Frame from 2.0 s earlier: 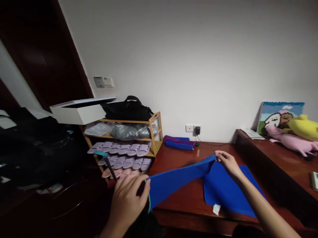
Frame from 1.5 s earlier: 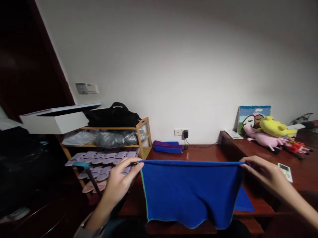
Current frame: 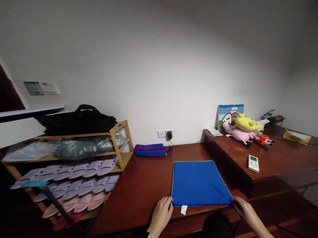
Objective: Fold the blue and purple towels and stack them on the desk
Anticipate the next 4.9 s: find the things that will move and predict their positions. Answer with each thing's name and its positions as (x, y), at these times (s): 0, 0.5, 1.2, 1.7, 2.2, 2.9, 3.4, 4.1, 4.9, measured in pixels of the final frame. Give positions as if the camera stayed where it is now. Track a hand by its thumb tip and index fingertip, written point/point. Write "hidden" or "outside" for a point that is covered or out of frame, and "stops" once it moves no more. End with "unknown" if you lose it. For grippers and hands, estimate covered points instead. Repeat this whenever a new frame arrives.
blue towel with green edging: (199, 182) (198, 181) (197, 180) (195, 163) (193, 152) stops
blue towel with white tag: (151, 153) (151, 153) (151, 153) (151, 153) (151, 153) (146, 156) (152, 184) (151, 197) (162, 213)
left hand: (170, 200)/(174, 200) (172, 198)/(176, 198) (154, 190)/(155, 182) (132, 190)/(134, 182) (130, 191)/(133, 183) (131, 191)/(134, 182) (129, 189)/(132, 184) (156, 213)/(156, 218) (67, 199)/(65, 196)
right hand: (232, 198)/(230, 199) (227, 196)/(224, 195) (189, 181)/(192, 173) (189, 163)/(191, 158) (189, 152)/(191, 148) (160, 161)/(158, 158) (165, 195)/(169, 193) (162, 214)/(161, 221) (235, 167)/(235, 162)

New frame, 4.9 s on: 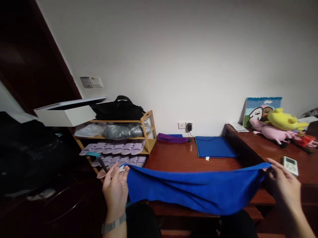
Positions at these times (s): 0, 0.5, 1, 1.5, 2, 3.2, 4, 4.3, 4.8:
blue towel with white tag: (196, 190) (203, 184) (200, 147) (191, 175) (190, 181) stops
left hand: (120, 166)/(118, 163) (143, 153)/(141, 153) (126, 148)/(128, 149) (145, 188)/(143, 188) (141, 193)/(139, 191) (160, 162)/(158, 157) stops
right hand: (268, 164)/(267, 159) (264, 159)/(265, 159) (275, 157)/(270, 155) (246, 194)/(244, 193) (253, 194)/(249, 192) (221, 164)/(224, 160) (216, 165)/(218, 160) (224, 165)/(226, 160) (195, 162)/(196, 158)

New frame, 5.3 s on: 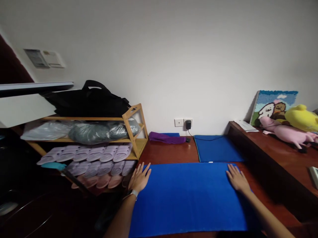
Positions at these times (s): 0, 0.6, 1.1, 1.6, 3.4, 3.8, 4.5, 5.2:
blue towel with white tag: (189, 197) (189, 197) (194, 196) (190, 195) (179, 198) (160, 211) (151, 208) (164, 214)
left hand: (150, 170)/(149, 163) (153, 172)/(152, 164) (153, 199)/(154, 186) (152, 199)/(153, 185) (208, 220)/(206, 210) outside outside (97, 203)/(99, 193)
right hand: (226, 173)/(227, 165) (225, 172)/(227, 164) (174, 203)/(178, 188) (252, 200)/(254, 189) (215, 151)/(213, 152) (154, 161)/(152, 160) (139, 168)/(136, 168) (213, 158)/(206, 161)

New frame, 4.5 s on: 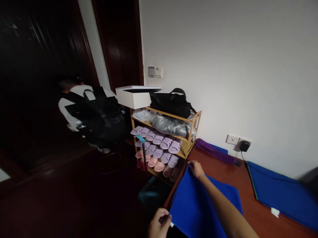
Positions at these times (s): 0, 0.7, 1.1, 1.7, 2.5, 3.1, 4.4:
blue towel with white tag: (201, 208) (265, 229) outside outside (225, 207) (228, 214) (226, 211)
left hand: (172, 212)/(169, 213) (209, 181)/(202, 173) (234, 176)/(223, 167) outside/(280, 214) (193, 209)/(192, 208) (190, 213)/(193, 217) (204, 208)/(198, 190)
right hand: (191, 165)/(188, 163) outside outside outside (237, 222)/(234, 209) (254, 235)/(256, 221) (250, 227)/(253, 216)

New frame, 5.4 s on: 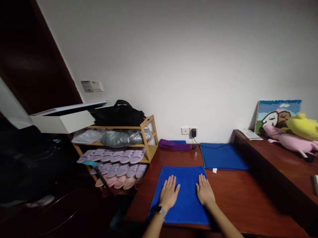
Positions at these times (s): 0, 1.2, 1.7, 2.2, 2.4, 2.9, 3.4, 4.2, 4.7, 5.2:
left hand: (179, 186)/(176, 177) (179, 174)/(177, 167) (174, 170)/(171, 163) (181, 176)/(178, 169) (173, 176)/(169, 169) (173, 176)/(169, 169) unknown
right hand: (196, 184)/(200, 176) (195, 173)/(198, 167) stops

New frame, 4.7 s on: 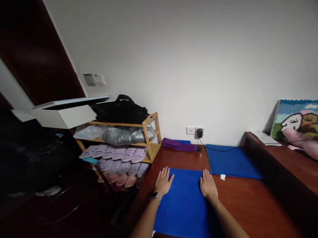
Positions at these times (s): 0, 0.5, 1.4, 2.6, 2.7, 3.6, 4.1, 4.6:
left hand: (173, 176)/(169, 168) (189, 174)/(187, 167) (173, 176)/(169, 169) (182, 182)/(179, 174) (175, 184)/(171, 175) (175, 183)/(174, 175) (182, 194)/(179, 182) (172, 195)/(169, 183)
right hand: (201, 178)/(204, 171) (201, 178)/(204, 171) (201, 178)/(204, 171) (201, 182)/(204, 174) (201, 182)/(204, 174) (201, 189)/(205, 180) (201, 189)/(205, 180) (201, 199)/(205, 187)

